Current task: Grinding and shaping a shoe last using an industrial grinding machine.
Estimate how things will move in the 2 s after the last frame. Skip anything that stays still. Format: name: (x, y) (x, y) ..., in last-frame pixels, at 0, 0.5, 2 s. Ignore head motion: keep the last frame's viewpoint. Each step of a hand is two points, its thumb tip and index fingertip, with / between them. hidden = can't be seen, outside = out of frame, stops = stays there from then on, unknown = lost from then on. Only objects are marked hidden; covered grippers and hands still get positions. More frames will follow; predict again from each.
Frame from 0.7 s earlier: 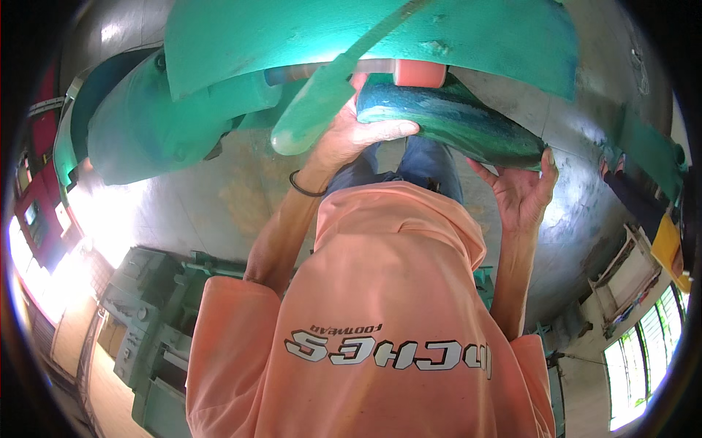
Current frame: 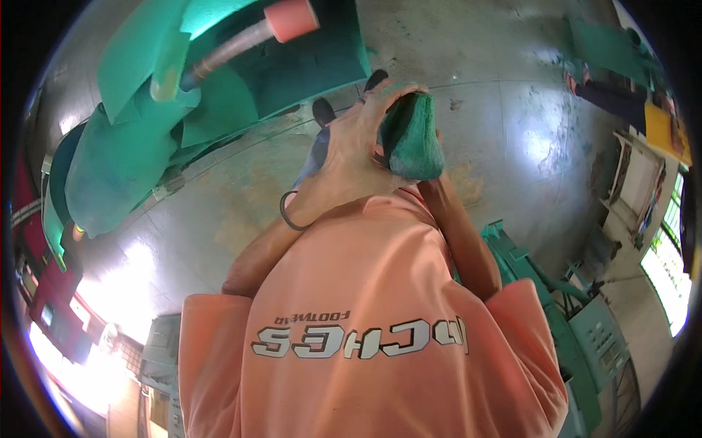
green shoe last: (415, 138) (375, 107) (346, 146)
left hand: (415, 165)/(408, 85) (371, 166)/(345, 118) (268, 123)/(323, 108)
right hand: (420, 115)/(390, 112) (380, 95)/(349, 95) (362, 191)/(352, 140)

